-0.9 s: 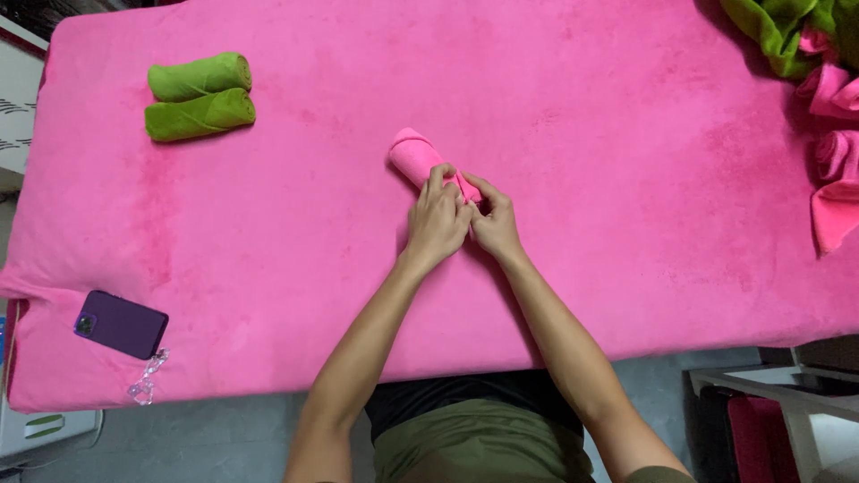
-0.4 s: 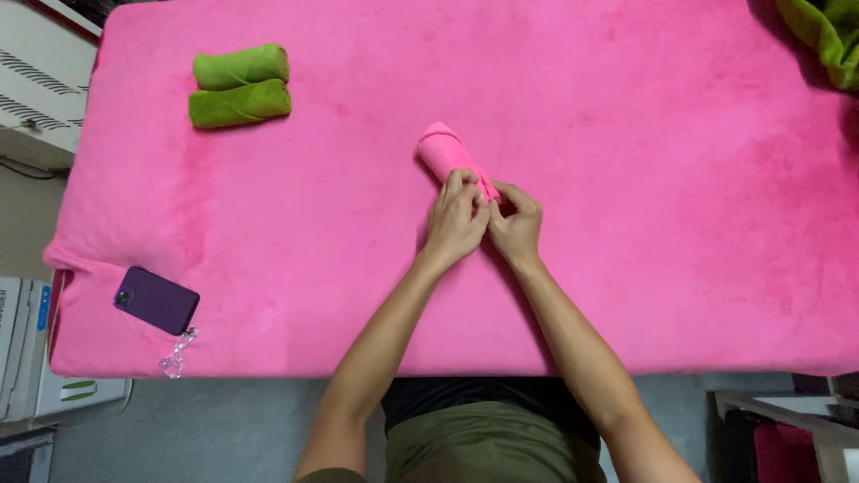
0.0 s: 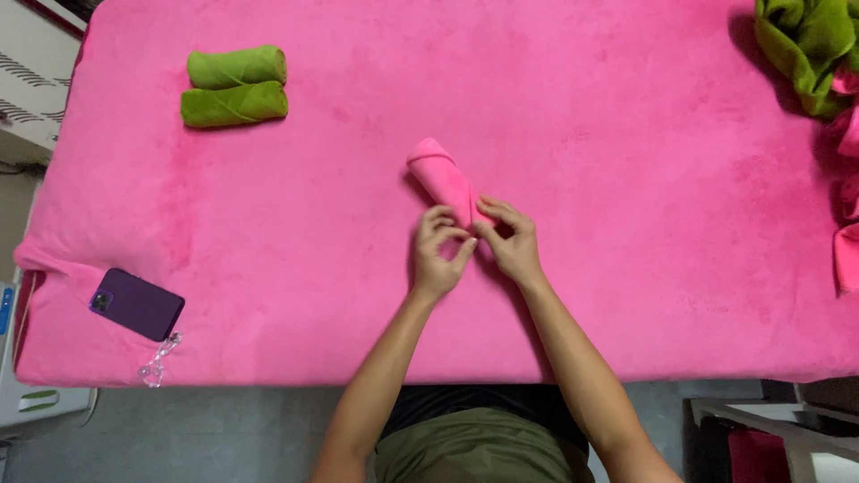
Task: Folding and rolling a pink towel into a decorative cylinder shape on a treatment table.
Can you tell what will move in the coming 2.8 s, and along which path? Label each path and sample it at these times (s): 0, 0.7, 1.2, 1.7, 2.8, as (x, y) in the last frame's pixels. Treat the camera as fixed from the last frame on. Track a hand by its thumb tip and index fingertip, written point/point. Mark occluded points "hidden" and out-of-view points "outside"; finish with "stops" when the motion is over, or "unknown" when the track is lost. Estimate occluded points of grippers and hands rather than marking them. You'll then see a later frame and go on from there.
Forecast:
rolled pink towel: (450, 186) (436, 250) (427, 267) (448, 268) (347, 230)
left hand: (469, 235)/(461, 228) (386, 240)/(390, 213) (465, 270)/(431, 241) (475, 277)/(423, 214) (357, 240)/(345, 247)
right hand: (474, 222)/(476, 207) (475, 256)/(477, 229) (472, 265)/(467, 243) (430, 290)/(454, 239) (431, 245)/(433, 231)

